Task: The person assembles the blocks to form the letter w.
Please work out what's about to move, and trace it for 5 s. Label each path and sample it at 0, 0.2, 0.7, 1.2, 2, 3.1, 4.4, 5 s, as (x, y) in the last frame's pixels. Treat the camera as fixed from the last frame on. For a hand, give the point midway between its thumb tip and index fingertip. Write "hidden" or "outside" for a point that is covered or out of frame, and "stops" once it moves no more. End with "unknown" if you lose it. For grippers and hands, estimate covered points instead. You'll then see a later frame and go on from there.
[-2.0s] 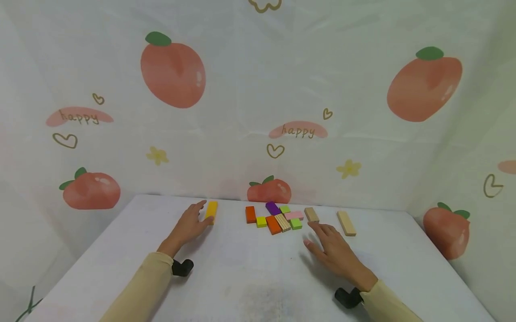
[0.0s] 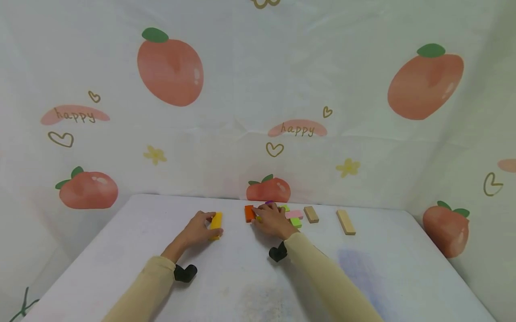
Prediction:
long yellow block: (216, 224) (219, 230) (223, 239) (233, 249) (239, 256) (238, 260) (231, 260) (227, 259)
orange block: (249, 214) (248, 216) (246, 221) (249, 227) (248, 230) (234, 233) (224, 234) (229, 231)
left hand: (215, 225) (217, 229) (220, 239) (230, 250) (236, 258) (234, 261) (226, 262) (224, 262)
right hand: (249, 218) (248, 219) (245, 224) (247, 232) (248, 236) (234, 237) (224, 238) (226, 236)

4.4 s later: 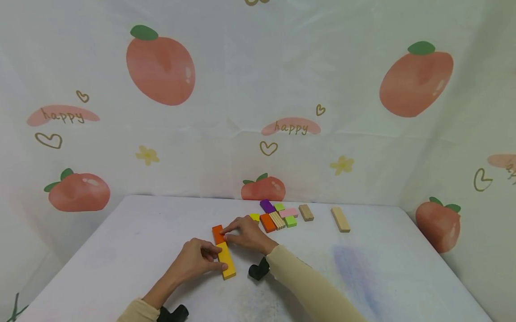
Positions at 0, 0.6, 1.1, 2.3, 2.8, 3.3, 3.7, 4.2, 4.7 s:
long yellow block: (226, 260) (222, 259) (216, 255) (221, 262) stops

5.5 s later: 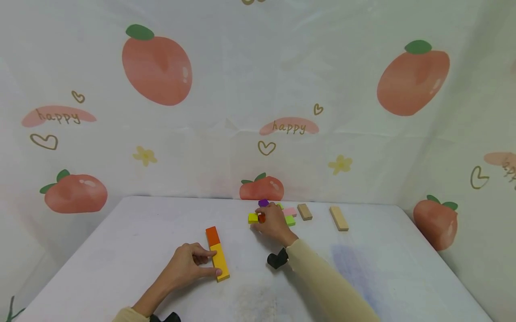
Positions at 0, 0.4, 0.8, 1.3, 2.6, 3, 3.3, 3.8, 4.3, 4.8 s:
small yellow square block: (253, 218) (253, 218) (250, 220) (242, 250) (235, 282) stops
left hand: (215, 265) (215, 265) (216, 265) (215, 265) (216, 265) (215, 266) (215, 266) (223, 270) (232, 283) (231, 284)
right hand: (250, 221) (250, 221) (248, 222) (240, 253) (231, 286) (231, 284) (235, 280) (249, 261) (266, 231) (263, 222)

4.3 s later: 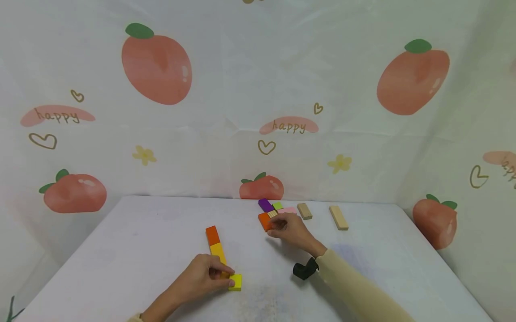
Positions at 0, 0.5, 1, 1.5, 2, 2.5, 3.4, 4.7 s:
orange block: (265, 222) (265, 221) (265, 229) (259, 242) (253, 263) stops
right hand: (266, 231) (263, 221) (261, 232) (257, 246) (249, 268) (247, 270) (250, 257) (264, 210)

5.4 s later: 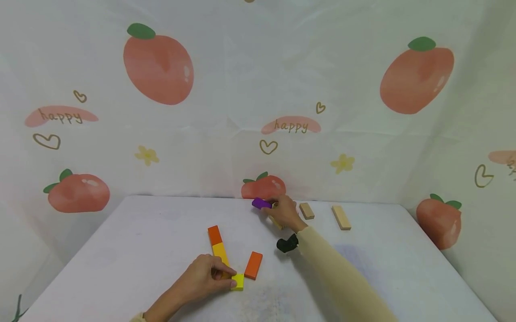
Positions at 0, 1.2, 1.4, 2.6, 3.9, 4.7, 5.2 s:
purple block: (262, 204) (263, 226) (265, 231) (270, 242) stops
right hand: (261, 207) (262, 229) (265, 234) (271, 243) (263, 247) (268, 245) (267, 244)

